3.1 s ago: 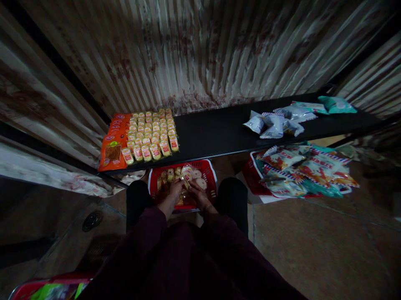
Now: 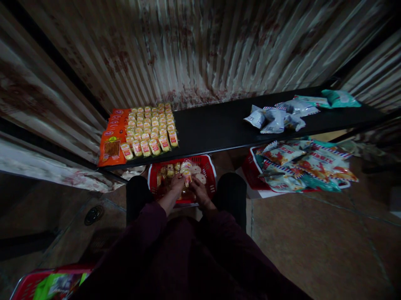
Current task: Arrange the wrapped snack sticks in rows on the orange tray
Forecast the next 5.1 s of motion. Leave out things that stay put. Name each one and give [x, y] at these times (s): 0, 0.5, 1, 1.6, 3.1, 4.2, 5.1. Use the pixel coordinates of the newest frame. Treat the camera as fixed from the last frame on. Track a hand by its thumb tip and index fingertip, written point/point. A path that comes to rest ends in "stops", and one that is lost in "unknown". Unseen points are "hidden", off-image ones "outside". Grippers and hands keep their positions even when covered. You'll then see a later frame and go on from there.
yellow wrapped snack stick with red label: [187, 179] [189, 177] [192, 175] [192, 175] [193, 170] [193, 160] [194, 148]
left hand: [187, 176]/[185, 175] [189, 176]/[186, 177] [190, 175]/[188, 175] [191, 175]/[189, 175] [191, 168]/[190, 169] [193, 161]/[191, 158] [194, 150]/[193, 148]
right hand: [190, 182]/[190, 176] [191, 181]/[189, 177] [193, 180]/[191, 177] [193, 180]/[193, 176] [197, 175]/[196, 171] [197, 165]/[196, 161] [198, 154]/[197, 150]

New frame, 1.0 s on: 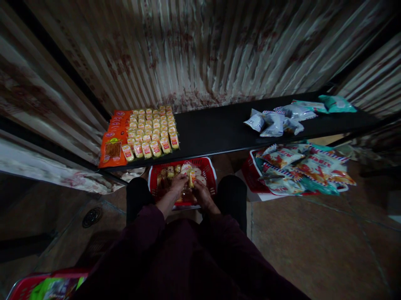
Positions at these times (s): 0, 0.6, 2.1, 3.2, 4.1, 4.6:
yellow wrapped snack stick with red label: [192, 178] [193, 178] [193, 172] [193, 162] [194, 150] [194, 149]
left hand: [190, 177]/[188, 177] [191, 177]/[190, 177] [191, 170]/[190, 171] [193, 163]/[191, 161] [194, 152]/[193, 150] [193, 151]/[192, 150]
right hand: [193, 182]/[192, 179] [194, 182]/[193, 179] [197, 177]/[197, 173] [198, 167]/[197, 163] [199, 156]/[197, 152] [198, 153]/[197, 150]

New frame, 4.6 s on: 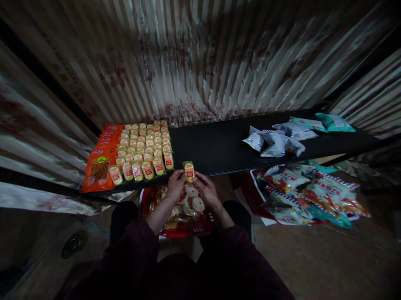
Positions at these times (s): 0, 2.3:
yellow wrapped snack stick with red label: [189, 172] [183, 146]
left hand: [188, 175]/[187, 173] [185, 150]/[185, 145]
right hand: [194, 179]/[193, 173] [187, 151]/[186, 148]

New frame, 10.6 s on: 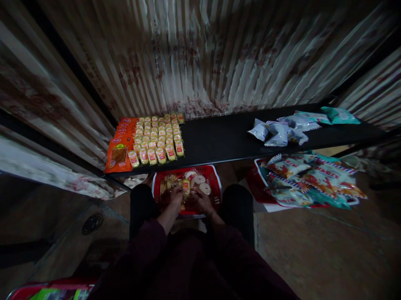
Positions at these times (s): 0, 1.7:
left hand: [186, 192]/[183, 189] [188, 181]/[186, 180]

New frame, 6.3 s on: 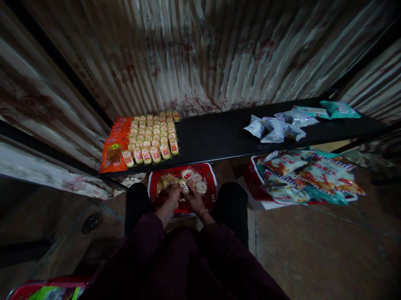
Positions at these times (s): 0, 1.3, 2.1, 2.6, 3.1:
yellow wrapped snack stick with red label: [184, 187] [187, 184] [189, 178] [194, 165] [190, 149]
left hand: [186, 188]/[184, 186] [187, 188]/[184, 184] [188, 182]/[186, 183] [190, 167]/[190, 168] [186, 159]/[189, 153]
right hand: [184, 193]/[185, 183] [190, 188]/[189, 184] [193, 184]/[193, 180] [195, 170]/[198, 162] [194, 154]/[193, 149]

